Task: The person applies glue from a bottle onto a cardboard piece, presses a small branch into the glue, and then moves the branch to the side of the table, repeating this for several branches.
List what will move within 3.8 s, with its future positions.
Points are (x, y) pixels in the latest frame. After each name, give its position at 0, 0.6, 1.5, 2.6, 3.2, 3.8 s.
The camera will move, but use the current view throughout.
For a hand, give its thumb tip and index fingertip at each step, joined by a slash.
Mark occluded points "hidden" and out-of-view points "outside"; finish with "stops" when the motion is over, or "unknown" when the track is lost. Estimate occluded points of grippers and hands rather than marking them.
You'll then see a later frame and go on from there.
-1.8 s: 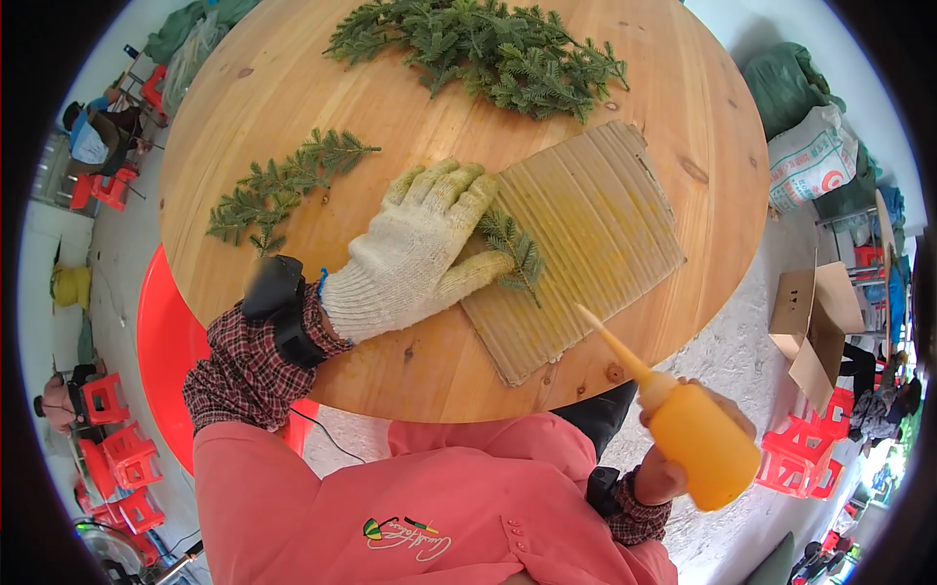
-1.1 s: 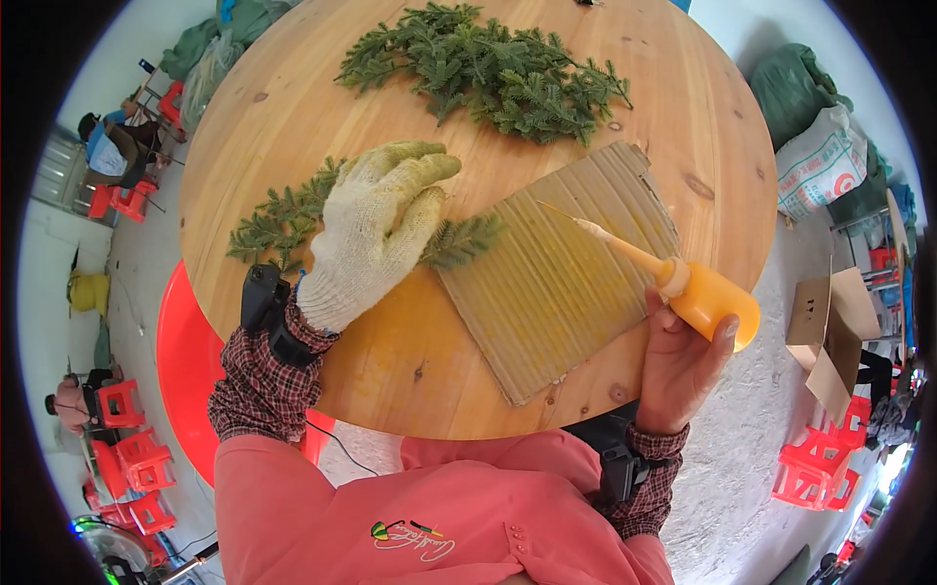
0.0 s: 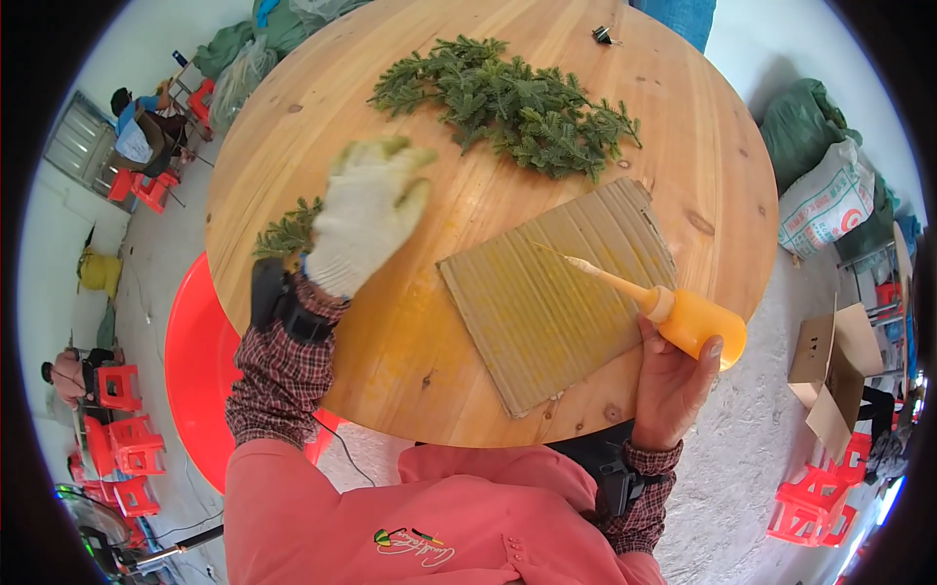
orange glue squeeze bottle: (695, 323) (696, 326) (703, 331) (680, 404) (666, 404) (663, 408)
small green fir sprig: hidden (474, 150) (522, 282) (535, 292) stops
left hand: (412, 178)/(413, 143) (463, 193)/(466, 173) (505, 283)/(516, 235) (506, 362)/(531, 310) unknown
right hand: (717, 347)/(701, 305) (715, 349)/(697, 305) (724, 350)/(708, 307) (670, 436)/(682, 371) (633, 427)/(662, 371) (620, 424)/(658, 376)

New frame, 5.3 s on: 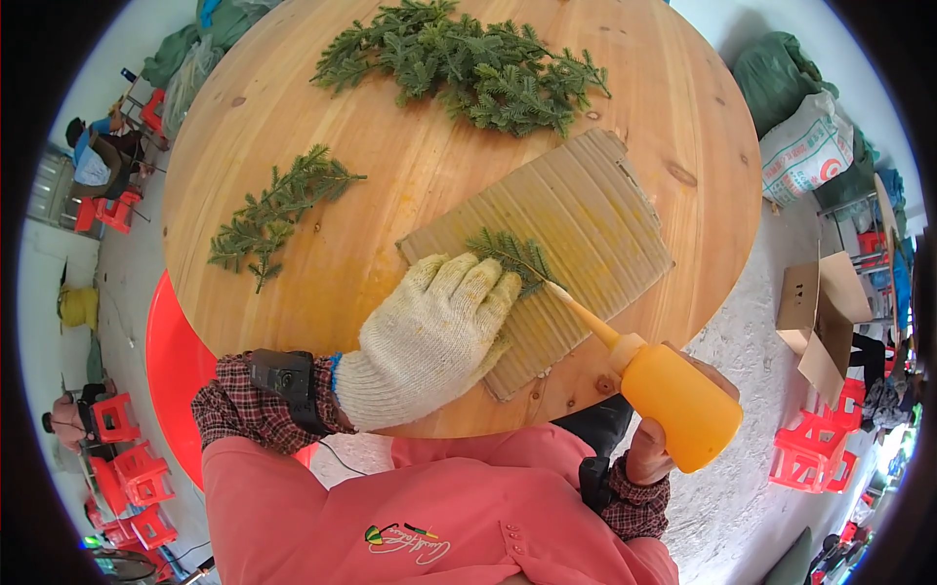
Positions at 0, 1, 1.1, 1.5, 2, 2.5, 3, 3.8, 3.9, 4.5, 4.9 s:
orange glue squeeze bottle: (678, 402) (700, 422) (715, 413) (718, 377) (719, 365) (723, 371) (722, 373) (719, 378) (718, 378) (713, 405) (669, 417)
small green fir sprig: hidden (518, 259) (522, 262) (528, 270) (310, 181) hidden hidden hidden hidden hidden hidden
small green fir sprig: hidden hidden hidden hidden hidden hidden (371, 97) (526, 280) (516, 291) (511, 285) (515, 279)
right hand: (633, 422)/(695, 363) (667, 444)/(713, 377) (697, 442)/(718, 373) (727, 403)/(719, 350) (729, 388)/(719, 339) (733, 390)/(724, 347) (731, 392)/(722, 348) (729, 396)/(723, 353) (728, 396)/(722, 351) (720, 432)/(724, 365) (616, 449)/(692, 370)

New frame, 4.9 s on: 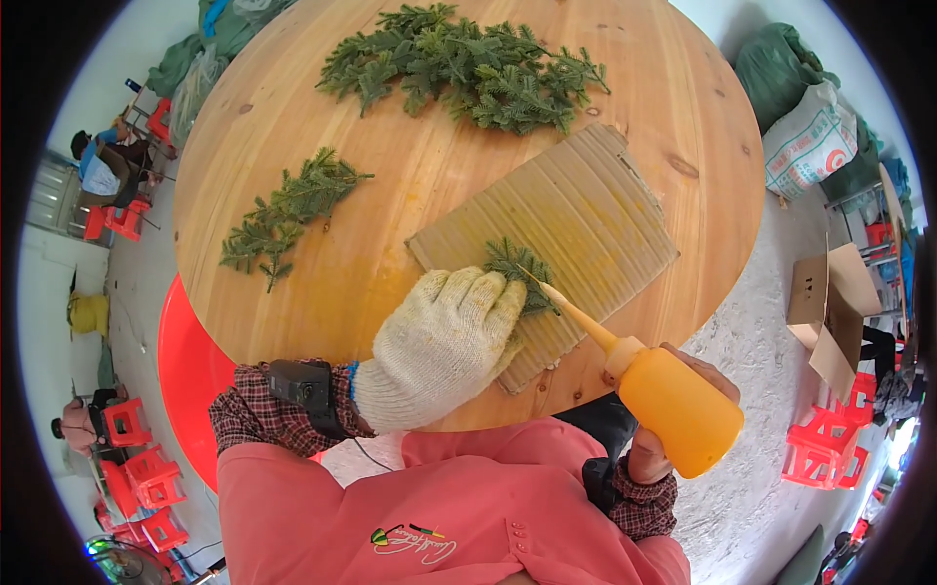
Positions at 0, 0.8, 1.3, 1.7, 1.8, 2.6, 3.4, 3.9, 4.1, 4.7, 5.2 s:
orange glue squeeze bottle: (675, 407) (667, 401) (670, 412) (681, 432) (684, 436) (753, 431) (741, 375) (742, 380) (744, 386) (736, 379) (732, 382)
small green fir sprig: (520, 273) (519, 274) (520, 272) (520, 271) (520, 271) (528, 277) (315, 182) hidden hidden hidden hidden
small green fir sprig: hidden hidden hidden hidden hidden hidden hidden hidden hidden (491, 168) (479, 252)
left hand: (500, 341)/(515, 287) (500, 341)/(515, 286) (501, 340)/(515, 287) (501, 338)/(516, 288) (502, 337)/(515, 289) (491, 310)/(505, 267) (272, 177)/(266, 150) (374, 100)/(361, 81) (380, 99)/(365, 82) (463, 163)/(463, 164) (452, 263)/(435, 239)
right hand: (622, 439)/(698, 360) (595, 423)/(691, 357) (604, 436)/(698, 366) (634, 473)/(686, 372) (638, 482)/(688, 378) (737, 462)/(758, 385) (747, 399)/(738, 351) (746, 401)/(744, 356) (748, 405)/(748, 362) (739, 396)/(738, 354) (735, 402)/(733, 358)

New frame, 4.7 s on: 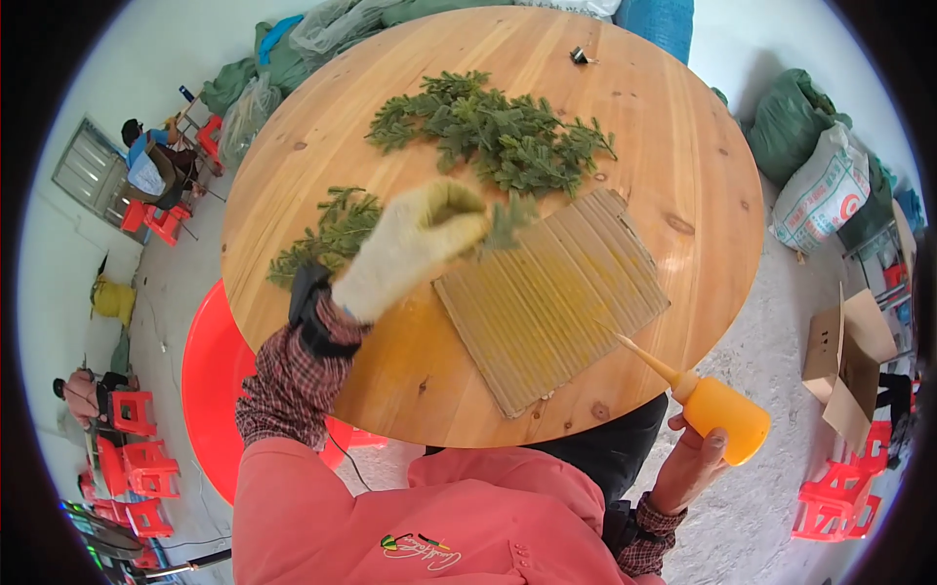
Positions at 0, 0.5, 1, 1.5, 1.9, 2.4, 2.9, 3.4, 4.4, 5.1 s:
orange glue squeeze bottle: (725, 418) (720, 421) (713, 418) (682, 421) (682, 438) (677, 439) (669, 426) (661, 427) (660, 462) (705, 483)
small green fir sprig: (505, 224) (490, 293) (526, 309) (533, 315) (539, 311) (545, 311) stops
left hand: (481, 218)/(482, 219) (467, 301)/(455, 280) (510, 358)/(519, 329) (494, 374)/(522, 315) (498, 355)/(520, 304) (505, 320)/(522, 278) (505, 318)/(525, 271) unknown
right hand: (724, 433)/(729, 396) (721, 439)/(724, 400) (714, 439)/(716, 394) (663, 451)/(691, 389) (640, 431)/(675, 399) (646, 460)/(670, 402) (630, 453)/(675, 386) (603, 445)/(679, 392) (602, 488)/(684, 426) (672, 494)/(722, 436)

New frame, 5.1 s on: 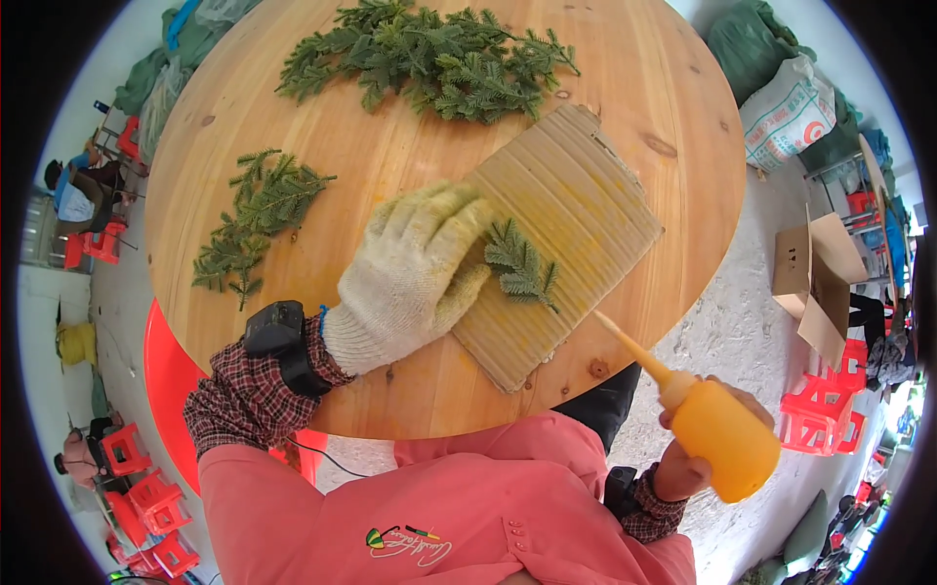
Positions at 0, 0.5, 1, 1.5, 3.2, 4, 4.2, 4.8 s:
orange glue squeeze bottle: (722, 437) (721, 284) (664, 262) (680, 290) (688, 296) (708, 383) (701, 385) (662, 391)
small green fir sprig: (520, 265) (520, 275) (270, 190) hidden hidden hidden hidden hidden
left hand: (467, 260)/(486, 209) (467, 263)/(492, 234) (219, 201)/(217, 180) (416, 112)/(426, 84) (479, 344)/(507, 300) (481, 356)/(514, 296) (482, 355)/(510, 291) (484, 355)/(512, 286)
right hand: (693, 457)/(731, 381) (746, 309)/(722, 259) (690, 269)/(654, 239) (705, 303)/(675, 269) (714, 321)/(686, 272) (709, 421)/(707, 330) (685, 427)/(701, 340) (601, 425)/(685, 342)

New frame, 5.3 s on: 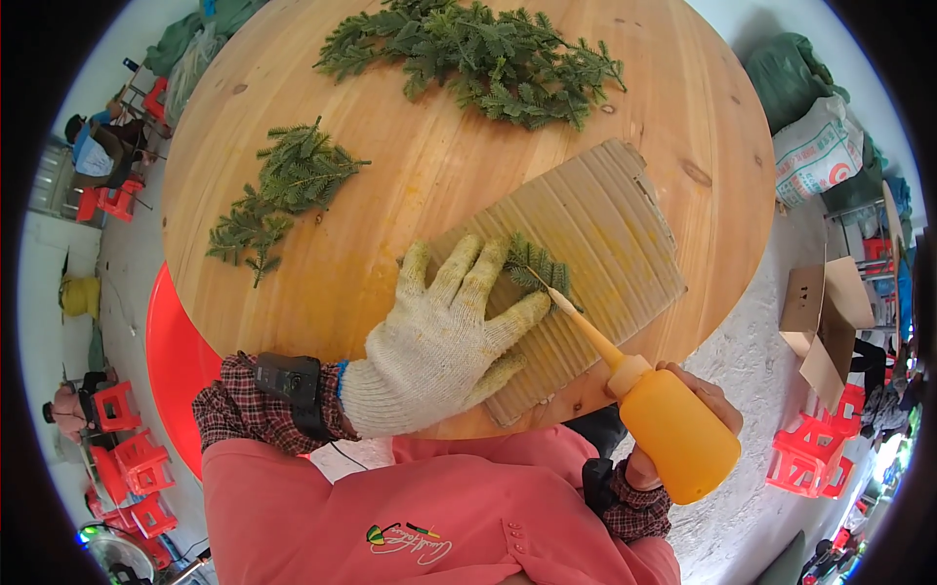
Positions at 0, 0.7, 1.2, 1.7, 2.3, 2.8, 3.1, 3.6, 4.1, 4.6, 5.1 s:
orange glue squeeze bottle: (676, 431) (676, 431) (670, 421) (687, 439) (700, 451) (742, 416) (737, 333) (714, 295) stops
small green fir sprig: (536, 269) (535, 268) (536, 268) (535, 268) (536, 270) (537, 272) (539, 278) (537, 269) (294, 167) hidden hidden
right hand: (612, 455)/(701, 386) (603, 459)/(700, 386) (596, 447)/(697, 377) (618, 459)/(714, 390) (659, 480)/(700, 398) (743, 451)/(738, 380) (766, 364)/(744, 311) (749, 313)/(714, 266) (743, 311)/(712, 267) stops

